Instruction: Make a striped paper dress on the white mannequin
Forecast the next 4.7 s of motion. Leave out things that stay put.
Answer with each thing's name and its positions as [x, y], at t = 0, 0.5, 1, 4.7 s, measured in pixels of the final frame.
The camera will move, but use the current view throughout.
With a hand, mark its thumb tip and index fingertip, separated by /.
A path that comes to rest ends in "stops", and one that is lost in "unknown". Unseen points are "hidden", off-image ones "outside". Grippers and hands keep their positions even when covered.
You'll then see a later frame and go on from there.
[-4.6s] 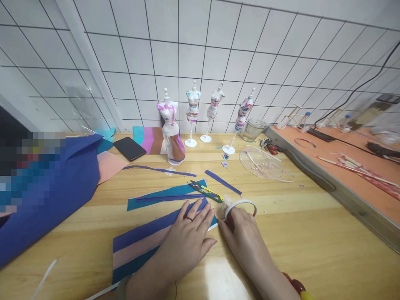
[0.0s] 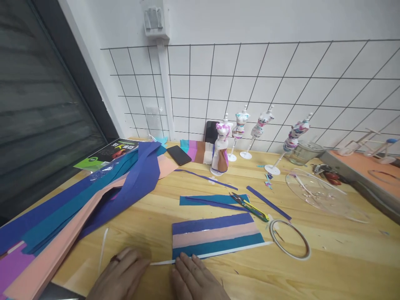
long white tape strip: [162, 262] [153, 262] [171, 261] [177, 272]
right hand: [183, 284]/[172, 270] [161, 284]/[159, 271] [166, 277]/[166, 260] [184, 287]/[182, 291]

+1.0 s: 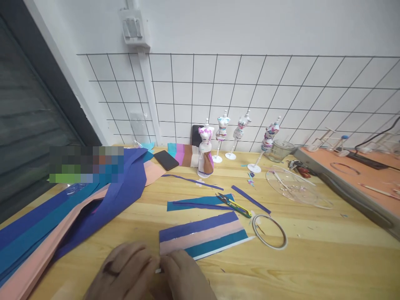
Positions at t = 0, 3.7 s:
long white tape strip: [158, 270] [165, 281]
left hand: [141, 278]/[157, 261] [146, 267]/[147, 260]
right hand: [154, 288]/[154, 270] [172, 295]/[171, 299]

